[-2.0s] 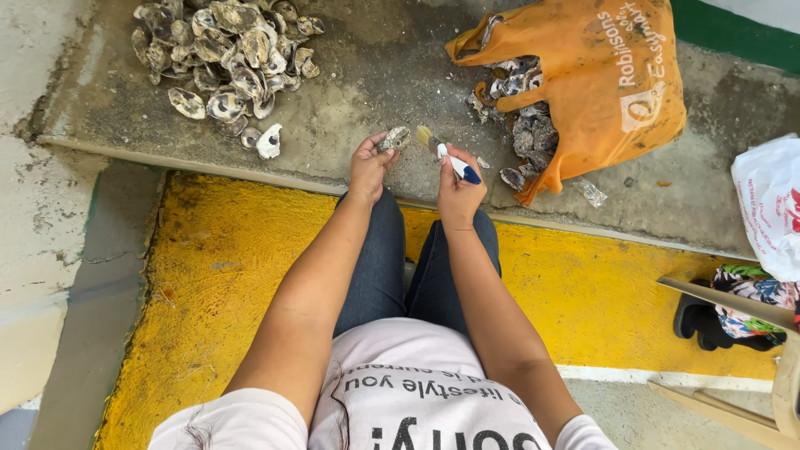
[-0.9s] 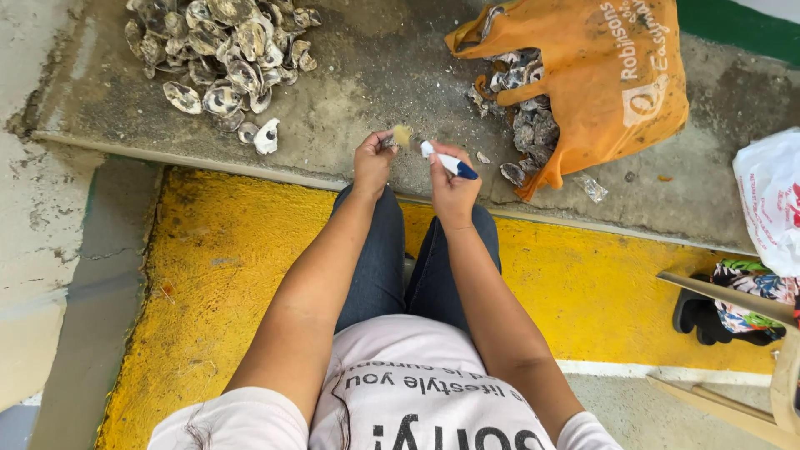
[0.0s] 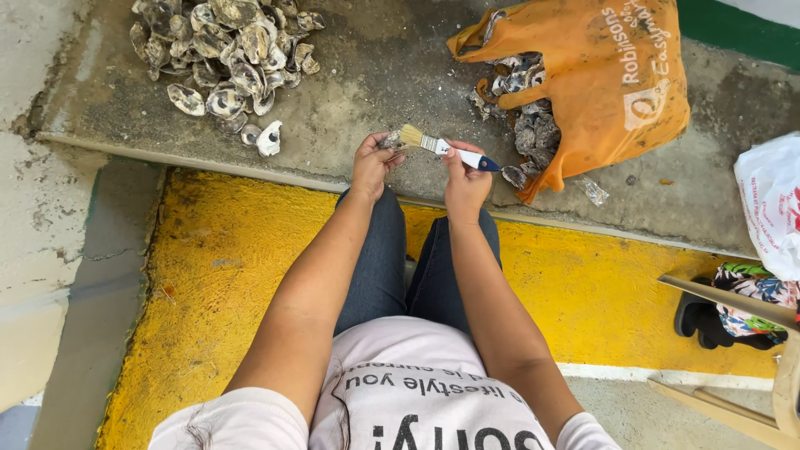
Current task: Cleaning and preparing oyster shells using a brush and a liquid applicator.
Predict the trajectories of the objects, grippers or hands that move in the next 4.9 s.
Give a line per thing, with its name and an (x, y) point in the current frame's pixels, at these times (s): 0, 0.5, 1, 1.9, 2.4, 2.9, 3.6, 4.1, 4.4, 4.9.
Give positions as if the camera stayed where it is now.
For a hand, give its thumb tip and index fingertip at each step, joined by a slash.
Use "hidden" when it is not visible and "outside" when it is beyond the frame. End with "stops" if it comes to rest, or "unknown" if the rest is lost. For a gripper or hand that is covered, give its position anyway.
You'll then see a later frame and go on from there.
small paintbrush with white and blue handle: (448, 149) (430, 164) (449, 155) (432, 154) (439, 158) (447, 153) (464, 151) (450, 157) (455, 154) (448, 149)
left hand: (391, 149)/(391, 133) (391, 149)/(386, 133) (392, 146)/(385, 132) (393, 153)/(393, 133) (391, 150)/(390, 130) (395, 148)/(397, 133) (387, 157)/(390, 140) (383, 149)/(383, 136) (385, 145)/(384, 130) (387, 154)/(398, 152)
right hand: (451, 150)/(456, 144) (423, 173)/(427, 160) (451, 157)/(452, 150) (432, 157)/(434, 151) (443, 157)/(443, 152) (448, 148)/(456, 142) (460, 152)/(471, 148) (444, 161)/(447, 149) (447, 156)/(452, 146) (441, 151)/(444, 142)

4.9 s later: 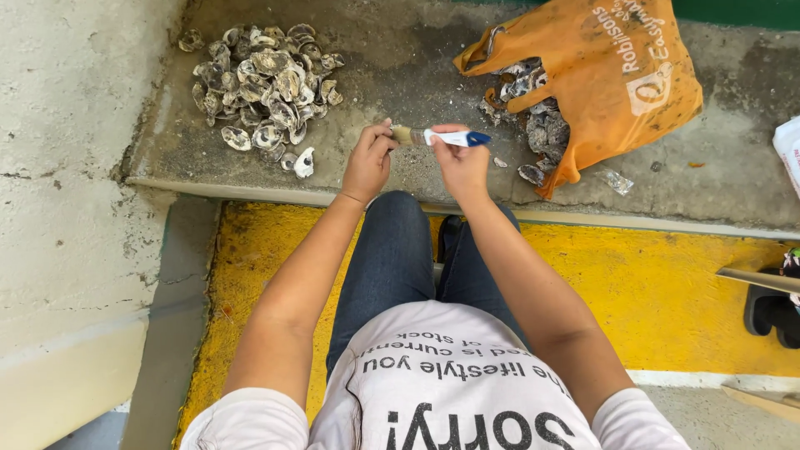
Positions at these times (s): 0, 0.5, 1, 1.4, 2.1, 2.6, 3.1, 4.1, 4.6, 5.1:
small paintbrush with white and blue handle: (439, 138) (427, 142) (437, 140) (439, 140) (430, 144) (434, 141) (439, 141) (465, 184) (464, 191) (461, 192)
grey-white oyster shell: (390, 132) (393, 141) (392, 139) (380, 140) (379, 151) (382, 146) (379, 146) hidden hidden hidden
left hand: (385, 150)/(393, 147) (388, 160)/(395, 154) (382, 154)/(390, 150) (380, 151)/(375, 130) (372, 143)/(377, 143) (383, 152)/(384, 138) (372, 148)/(372, 128) (278, 80)/(261, 57) (458, 123)/(470, 122) (481, 111)/(499, 87)
right hand: (433, 140)/(434, 131) (418, 143)/(420, 135) (429, 143)/(432, 132) (431, 140)/(434, 131) (423, 147)/(426, 137) (426, 143)/(431, 135) (435, 139)/(438, 132) (460, 185)/(464, 178) (460, 191)/(464, 186) (455, 191)/(459, 188)

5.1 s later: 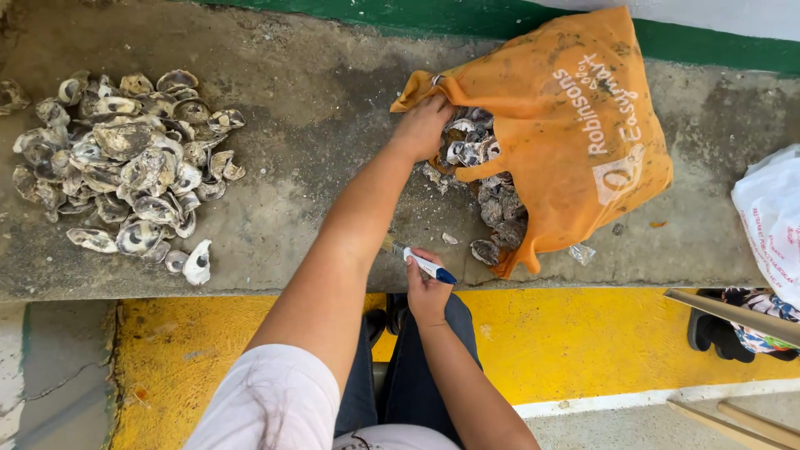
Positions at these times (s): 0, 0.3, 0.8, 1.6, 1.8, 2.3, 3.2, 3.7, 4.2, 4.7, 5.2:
small paintbrush with white and blue handle: (416, 259) (415, 260) (425, 264) (435, 241) (427, 238) (393, 245) (381, 244) (372, 244) (381, 246) (368, 253) (377, 252)
small dark and white oyster shell: hidden hidden (484, 138) (372, 177) (331, 197) (326, 211) (337, 204) (342, 203) (344, 202) (335, 208) (340, 212)
left hand: (433, 137)/(454, 105) (434, 153)/(445, 130) (477, 168)/(492, 149) (366, 175)/(370, 161) (345, 217)/(330, 178) (328, 226)/(318, 199) (337, 217)/(328, 191) (339, 215)/(334, 190) (341, 216)/(338, 193) (341, 221)/(336, 196) (339, 224)/(335, 200)
right hand: (409, 259)/(413, 252) (409, 260)/(413, 253) (413, 259)/(415, 253) (430, 241)/(436, 233) (421, 239)/(425, 229) (391, 248)/(396, 236) (373, 248)/(376, 237) (367, 248)/(369, 239) (376, 251)/(378, 241) (362, 256)/(363, 246) (372, 256)/(375, 247)

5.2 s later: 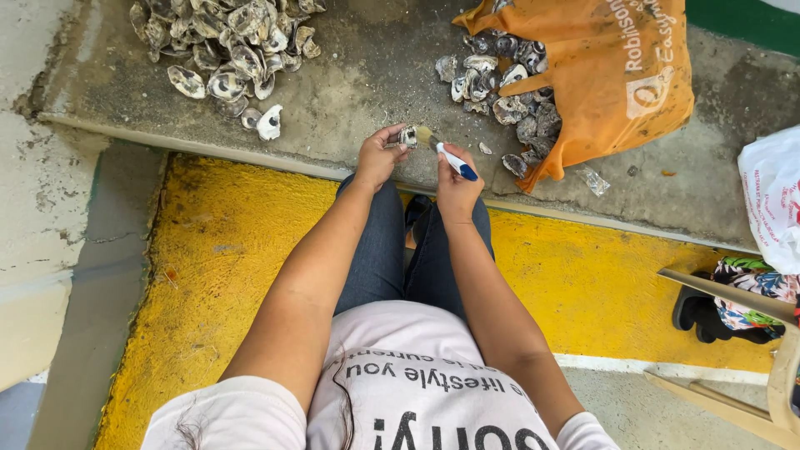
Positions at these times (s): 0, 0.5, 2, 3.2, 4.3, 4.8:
small paintbrush with white and blue handle: (445, 153) (446, 153) (456, 159) (471, 154) stops
left hand: (404, 146)/(406, 126) (405, 148)/(405, 128) (413, 136)/(419, 122) (416, 135)/(424, 116) (413, 134)/(426, 121) (414, 129)/(412, 121)
right hand: (440, 155)/(445, 147) (440, 155)/(445, 146) (451, 161)/(455, 152) (469, 153)/(475, 147) stops

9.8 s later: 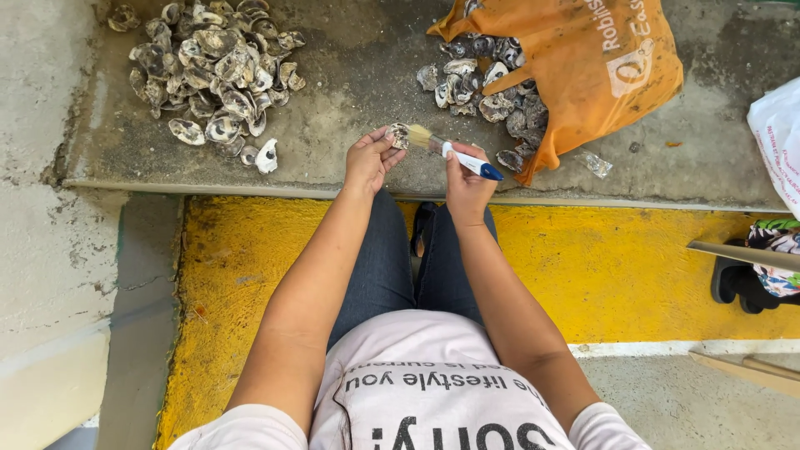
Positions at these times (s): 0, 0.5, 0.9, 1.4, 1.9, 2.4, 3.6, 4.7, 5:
small dark and white oyster shell: (398, 135) (396, 134) (403, 131) (398, 144) (397, 142) (399, 134) (405, 133) (367, 124) (247, 40)
left hand: (391, 137)/(391, 128) (391, 135)/(392, 129) (391, 132)/(394, 124) (390, 141)/(400, 141) (389, 146)/(399, 144) (399, 141)/(403, 118) (386, 128)/(403, 116) (361, 115)/(367, 105) (232, 43)/(230, 12)

